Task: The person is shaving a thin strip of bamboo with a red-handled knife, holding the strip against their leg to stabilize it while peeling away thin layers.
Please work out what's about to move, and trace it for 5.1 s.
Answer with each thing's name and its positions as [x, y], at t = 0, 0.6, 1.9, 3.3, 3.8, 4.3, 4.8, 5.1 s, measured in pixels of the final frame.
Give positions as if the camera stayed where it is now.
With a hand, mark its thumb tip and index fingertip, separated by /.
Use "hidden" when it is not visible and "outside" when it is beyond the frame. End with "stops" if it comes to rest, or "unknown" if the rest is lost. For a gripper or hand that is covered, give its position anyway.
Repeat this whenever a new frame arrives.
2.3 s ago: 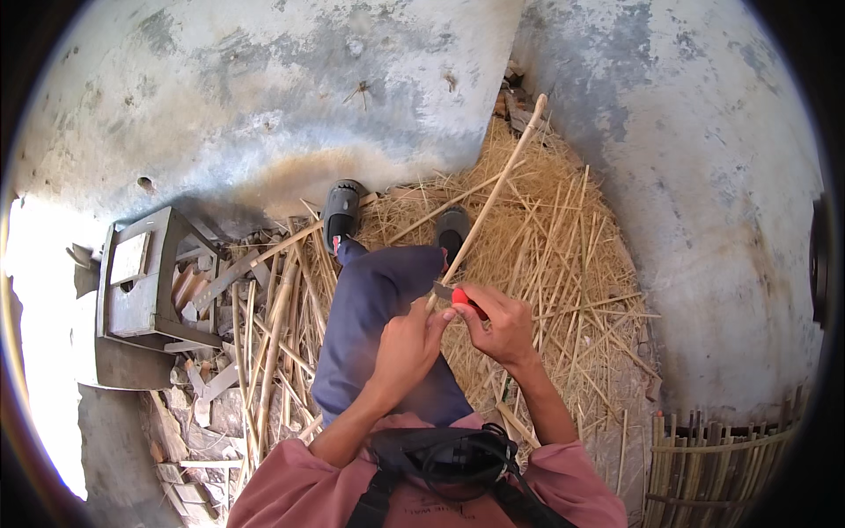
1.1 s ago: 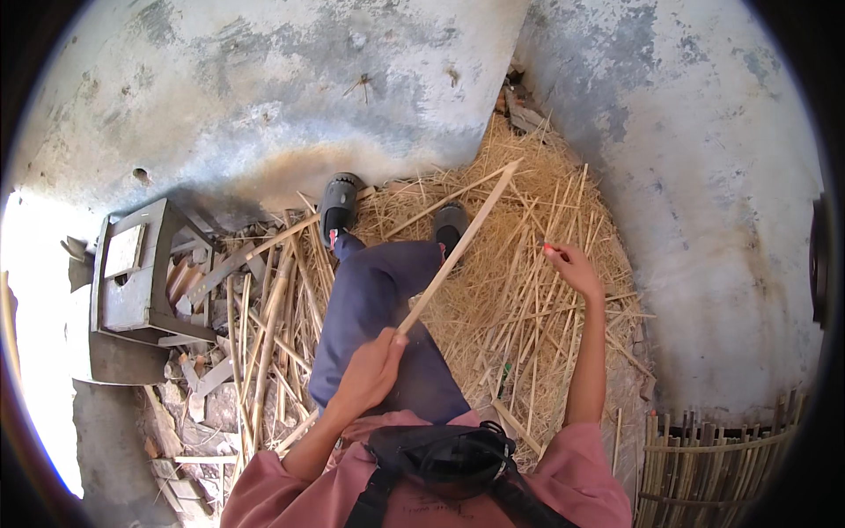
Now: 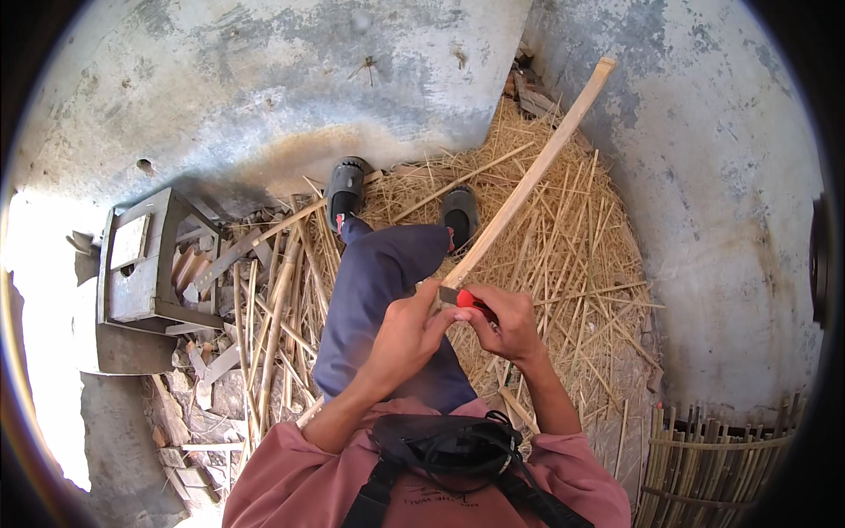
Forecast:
long bamboo strip: [488, 235] [488, 218] [492, 226] [482, 260] [485, 226] [486, 224] [485, 219] [474, 216]
red-handled knife: [466, 300] [467, 292] [464, 301] [567, 205] [477, 290] [461, 296] [470, 277] [469, 263]
left hand: [462, 310]/[441, 297] [462, 297]/[443, 302] [470, 322]/[448, 308] [453, 324]/[435, 327] [454, 304]/[453, 305] [464, 311]/[453, 297] [464, 294]/[445, 301] [445, 290]/[431, 301]
right hand: [457, 311]/[465, 290] [461, 300]/[467, 280] [457, 313]/[462, 290] [558, 212]/[553, 207] [467, 301]/[475, 281] [457, 307]/[461, 283] [462, 288]/[470, 268] [462, 274]/[471, 258]

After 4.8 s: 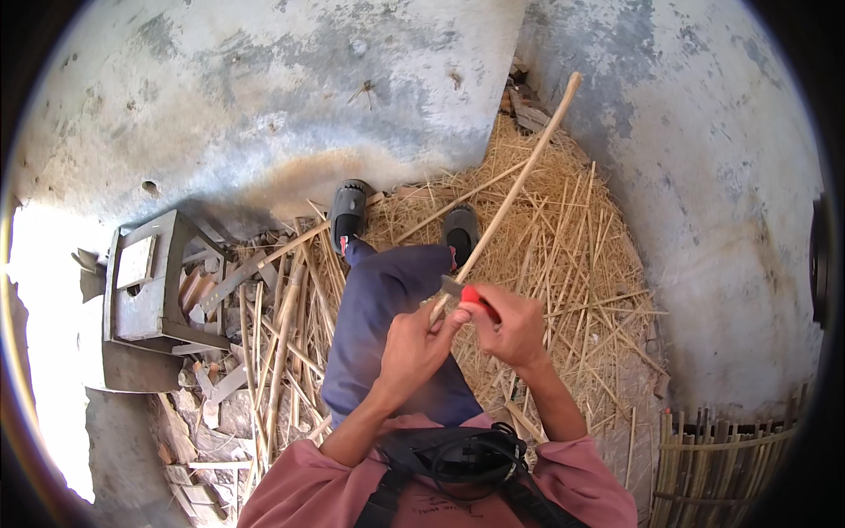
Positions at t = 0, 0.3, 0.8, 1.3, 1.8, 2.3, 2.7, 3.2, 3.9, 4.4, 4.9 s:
long bamboo strip: [485, 239] [474, 237] [459, 294] [439, 307] [439, 273] [465, 234] [477, 234] [476, 237] [471, 255] [471, 259] [457, 274]
red-handled knife: [471, 296] [470, 282] [547, 193] [522, 218] [484, 272] [457, 310] [459, 300] [469, 306] [463, 298] [492, 268] [520, 223]
left hand: [466, 312]/[448, 319] [448, 308]/[434, 320] [430, 343]/[417, 353] [407, 355]/[397, 366] [408, 315]/[418, 336] [458, 331]/[437, 295] [456, 320]/[444, 292] [452, 313]/[442, 296] [453, 308]/[442, 308] [448, 305]/[439, 296] [428, 323]/[423, 316]
right hand: [465, 306]/[471, 287] [464, 293]/[472, 277] [529, 204]/[530, 200] [520, 218]/[512, 222] [483, 277]/[473, 273] [451, 321]/[457, 299] [455, 313]/[462, 293] [468, 313]/[473, 293] [461, 309]/[465, 289] [493, 272]/[498, 259] [521, 225]/[523, 216]

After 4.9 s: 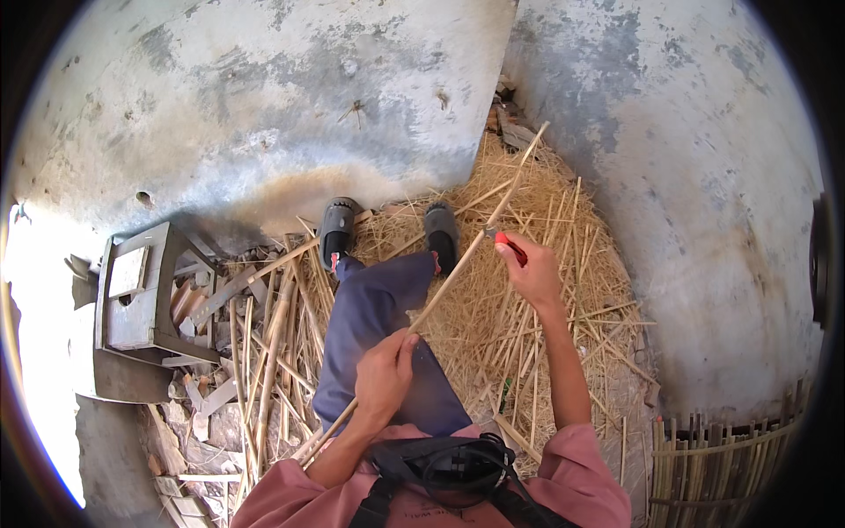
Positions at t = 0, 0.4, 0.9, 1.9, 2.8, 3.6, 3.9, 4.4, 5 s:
long bamboo strip: [442, 289] [422, 323] [430, 293] [461, 265] [456, 264] [458, 270] [463, 265] [466, 257] [468, 254]
red-handled knife: [503, 239] [520, 236] [459, 306] [446, 333] [447, 325] [479, 287] [473, 291] [456, 314] [448, 326]
left hand: [414, 336]/[410, 331] [399, 353]/[396, 349] [408, 331]/[414, 334] [454, 346]/[451, 316] [453, 335]/[424, 352] [434, 331]/[425, 351] [435, 324]/[423, 326] [439, 327]/[423, 322] [441, 334]/[431, 324]
right hand: [504, 241]/[507, 233] [516, 237]/[512, 236] [459, 311]/[458, 306] [441, 341]/[444, 326] [444, 333]/[447, 317] [469, 296]/[477, 285] [463, 307]/[461, 297] [443, 326]/[451, 313] [444, 340]/[443, 317]

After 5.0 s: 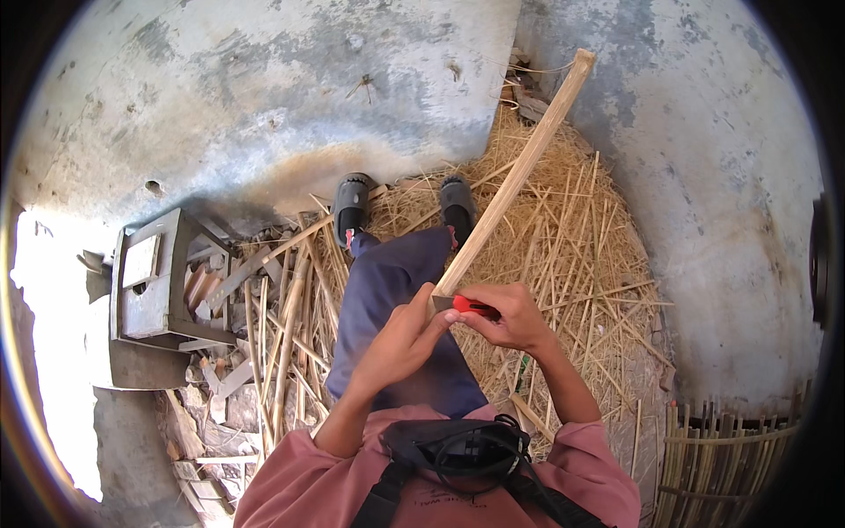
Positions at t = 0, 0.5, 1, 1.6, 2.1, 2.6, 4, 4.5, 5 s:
long bamboo strip: [483, 228] [474, 230] [469, 234] [462, 274] [475, 260] [482, 260] [475, 244] [476, 253] [469, 285]
red-handled knife: [463, 304] [462, 298] [463, 296] [574, 221] [508, 263] [514, 267] [469, 290] [473, 286] [556, 233]
left hand: [456, 312]/[445, 302] [466, 314]/[452, 307] [469, 313]/[449, 310] [444, 334]/[431, 344] [448, 330]/[431, 335] [459, 312]/[449, 300] [460, 300]/[450, 291] [466, 299]/[452, 291] [460, 315]/[442, 323]
right hand: [459, 318]/[458, 294] [458, 311]/[460, 288] [458, 309]/[461, 287] [566, 226]/[565, 225] [489, 270]/[496, 272] [486, 271]/[483, 274] [461, 301]/[469, 283] [465, 296]/[474, 276] [538, 238]/[546, 230]

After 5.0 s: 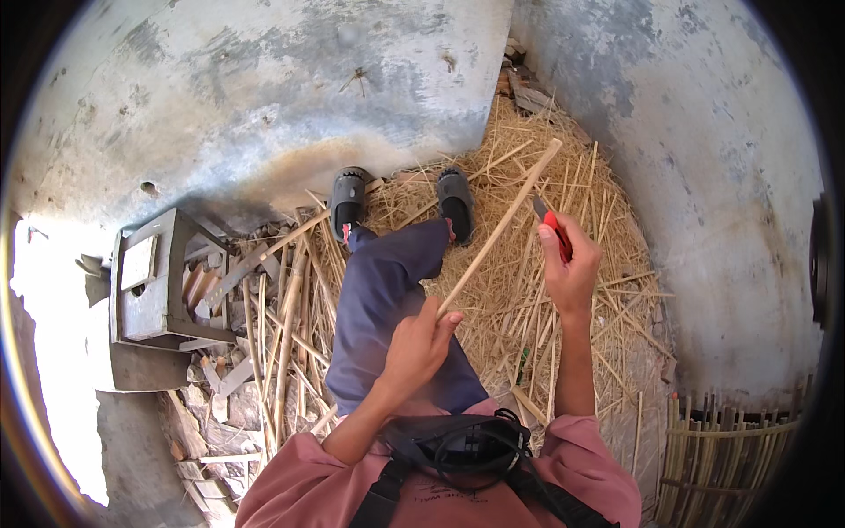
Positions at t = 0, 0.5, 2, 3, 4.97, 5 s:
long bamboo strip: [465, 279] [461, 250] [448, 278] [453, 284] [421, 270] [420, 270]
red-handled knife: [552, 224] [456, 296] [507, 233] [536, 225] [571, 211] [575, 209]
left hand: [456, 310]/[438, 318] [456, 305]/[435, 299] [449, 303]/[425, 316] [426, 312]/[416, 328] [385, 304]/[389, 332] [383, 303]/[387, 333]
right hand: [533, 230]/[542, 221] [454, 306]/[457, 285] [499, 239]/[504, 228] [535, 217]/[511, 222] [553, 207]/[542, 194] [558, 204]/[551, 189]

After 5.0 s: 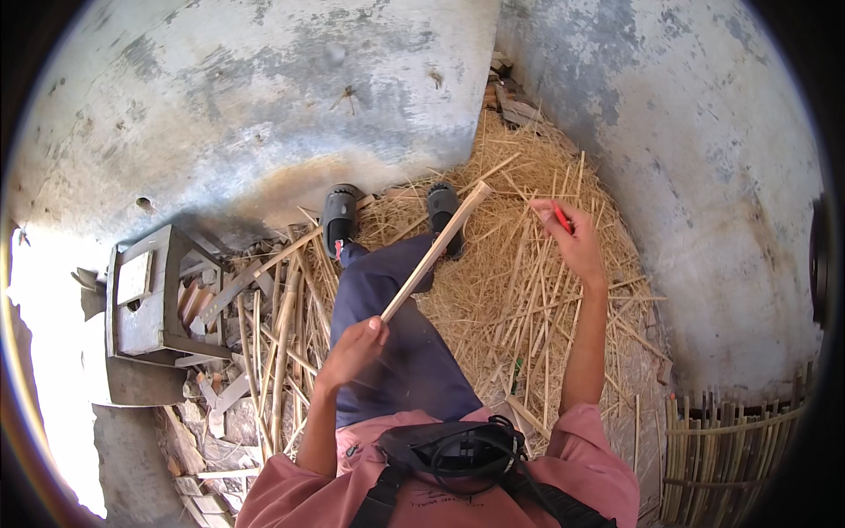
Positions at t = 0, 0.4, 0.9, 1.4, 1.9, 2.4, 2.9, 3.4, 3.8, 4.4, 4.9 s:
long bamboo strip: [412, 282] [417, 286] [417, 293] [412, 308] [411, 330] [369, 318] [398, 252] [461, 279] [467, 287] [438, 305] [453, 288]
red-handled knife: [561, 218] [540, 222] [505, 231] [501, 260] [520, 287] [618, 211] [588, 238] [527, 244] [574, 233] [543, 262] [515, 280]
left hand: [376, 316]/[381, 345] [376, 318]/[379, 352] [378, 319]/[375, 354] [370, 328]/[359, 362] [364, 348]/[346, 377] [336, 340]/[327, 370] [381, 300]/[384, 315] [443, 313]/[428, 272] [408, 338]/[408, 330] [418, 323]/[413, 321] [427, 322]/[418, 313]
right hand: [545, 214]/[538, 200] [514, 224]/[513, 189] [487, 231]/[478, 225] [499, 265]/[497, 253] [510, 298]/[501, 288] [593, 217]/[586, 220] [567, 234]/[573, 220] [507, 231]/[494, 231] [568, 212]/[553, 204] [539, 253]/[538, 239] [493, 281]/[492, 278]

